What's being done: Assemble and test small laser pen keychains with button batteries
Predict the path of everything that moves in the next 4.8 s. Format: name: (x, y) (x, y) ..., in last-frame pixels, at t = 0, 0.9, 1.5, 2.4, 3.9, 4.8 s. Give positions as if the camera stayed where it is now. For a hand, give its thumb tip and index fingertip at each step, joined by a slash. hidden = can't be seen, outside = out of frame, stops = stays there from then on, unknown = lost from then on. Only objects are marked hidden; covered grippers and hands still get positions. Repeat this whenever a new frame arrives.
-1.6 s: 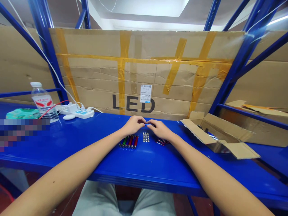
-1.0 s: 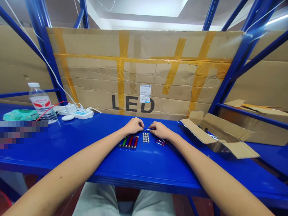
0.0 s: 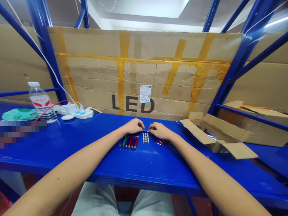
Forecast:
red laser pen: (136, 142) (136, 142) (136, 142) (154, 132) (156, 126) (152, 130)
left hand: (141, 129)/(145, 130) (142, 130)/(145, 130) (136, 135)/(137, 136) (139, 130)/(140, 132) (141, 140)/(143, 141) (139, 139)/(140, 140)
right hand: (149, 130)/(148, 131) (150, 130)/(148, 131) (141, 140)/(136, 143) (157, 143)/(155, 139) (156, 131)/(156, 129) (153, 136)/(152, 135)

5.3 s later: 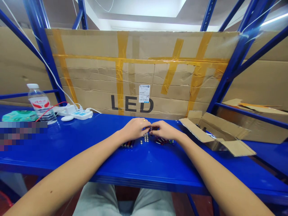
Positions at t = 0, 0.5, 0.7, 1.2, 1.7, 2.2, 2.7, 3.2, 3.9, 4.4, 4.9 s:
silver button battery: hidden hidden (143, 138) (142, 138) (149, 126) hidden hidden hidden hidden hidden hidden
silver button battery: (141, 142) (141, 142) (141, 142) (141, 142) (141, 142) (141, 142) (142, 143) (149, 126) hidden hidden hidden
left hand: (149, 128)/(151, 128) (141, 133)/(144, 135) (140, 139)/(144, 142) (139, 141)/(141, 142) (148, 127)/(150, 127) (142, 137)/(143, 139) (139, 143)/(141, 144) (148, 127)/(150, 128) (135, 132)/(135, 133) (145, 127)/(147, 128) (145, 125)/(146, 126)
right hand: (151, 132)/(149, 133) (154, 131)/(148, 130) (153, 130)/(149, 130) (152, 130)/(149, 130) (151, 131)/(149, 132) (151, 130)/(148, 130) (151, 130)/(149, 131) (151, 131)/(150, 133) (151, 131)/(148, 132) (150, 131)/(151, 134) (151, 127)/(149, 125)

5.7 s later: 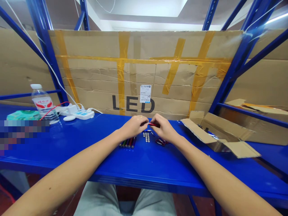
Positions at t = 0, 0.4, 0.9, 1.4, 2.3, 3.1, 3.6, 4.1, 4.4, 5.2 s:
red laser pen: (152, 124) (151, 124) (150, 119) (138, 117) (148, 121) (144, 123) (143, 124) (143, 124) (142, 123) (149, 121)
metal keychain clip: hidden hidden (159, 142) (158, 141) (151, 123) (152, 119) (149, 119) (149, 119) (149, 118) hidden
left hand: (147, 124)/(149, 125) (147, 124)/(149, 125) (146, 120)/(147, 120) (139, 110)/(138, 111) (149, 122)/(150, 123) (147, 121)/(148, 114) (147, 122)/(150, 119) (147, 121)/(148, 120) (146, 119)/(146, 118) (149, 123)/(151, 121)
right hand: (153, 126)/(153, 125) (152, 124)/(152, 126) (152, 121)/(149, 120) (160, 143)/(161, 143) (151, 124)/(154, 125) (155, 120)/(157, 122) (152, 121)/(152, 124) stops

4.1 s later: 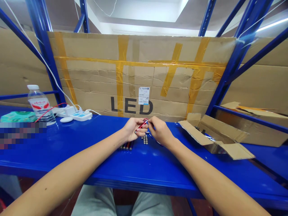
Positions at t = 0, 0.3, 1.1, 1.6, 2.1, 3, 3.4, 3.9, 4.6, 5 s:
red laser pen: (141, 126) (140, 125) (147, 123) (149, 123) (151, 121) (150, 121) (150, 122) (150, 122) (151, 121) (152, 120)
left hand: (145, 123)/(146, 122) (144, 121)/(145, 120) (147, 125)/(149, 123) (148, 122)/(149, 120) (131, 106)/(143, 111) (132, 108)/(145, 114) stops

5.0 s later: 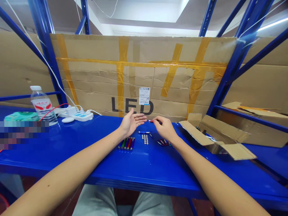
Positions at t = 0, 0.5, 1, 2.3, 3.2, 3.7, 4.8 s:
red laser pen: (152, 121) (153, 121) (153, 121) (153, 120) (145, 124) (144, 130) (146, 131)
metal keychain clip: hidden hidden hidden hidden (153, 124) (152, 130) (152, 131)
left hand: (133, 108)/(145, 114) (133, 108)/(144, 114) (132, 108)/(143, 113) (134, 108)/(145, 116) (141, 123)/(142, 124) (140, 128)/(141, 129) (142, 132)/(144, 131)
right hand: (155, 120)/(152, 123) (156, 121)/(153, 124) (156, 121)/(154, 125) (155, 118)/(153, 122) (152, 125)/(149, 123) (153, 128)/(149, 129) (154, 132)/(149, 130)

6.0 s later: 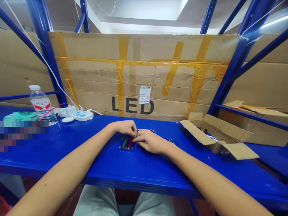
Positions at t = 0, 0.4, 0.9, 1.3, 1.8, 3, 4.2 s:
dark blue laser pen: (133, 145) (137, 148) (157, 124) (154, 127) stops
silver button battery: hidden hidden hidden hidden (145, 143) (150, 125) hidden
left hand: (134, 137)/(135, 138) (136, 133)/(137, 134) (144, 136)/(144, 137) (145, 138)/(146, 140) (145, 142)/(146, 144) (150, 126)/(152, 126) (145, 144)/(147, 145)
right hand: (138, 143)/(131, 145) (137, 153)/(139, 154) (157, 129)/(157, 128) (155, 130)/(155, 130) (155, 131)/(153, 129) (150, 129)/(152, 131) (151, 129)/(148, 129)

